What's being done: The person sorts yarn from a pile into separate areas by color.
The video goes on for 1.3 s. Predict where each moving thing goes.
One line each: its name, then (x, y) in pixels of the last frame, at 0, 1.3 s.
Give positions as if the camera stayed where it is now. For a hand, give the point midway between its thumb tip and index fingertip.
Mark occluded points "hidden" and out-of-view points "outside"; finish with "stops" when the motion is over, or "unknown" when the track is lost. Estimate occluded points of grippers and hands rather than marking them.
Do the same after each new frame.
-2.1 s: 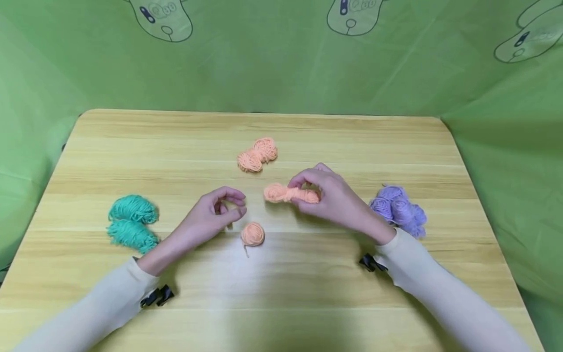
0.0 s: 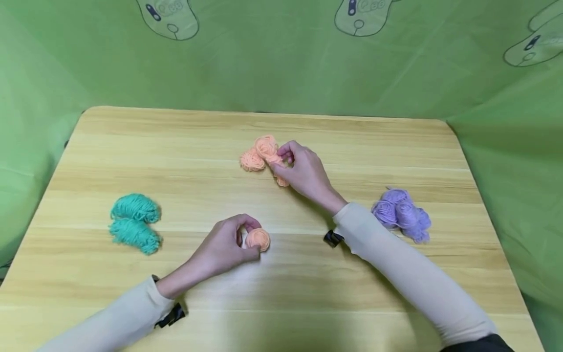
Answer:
small round peach yarn ball: (258, 240) (252, 190)
left hand: (274, 241) (266, 190)
right hand: (289, 161) (304, 191)

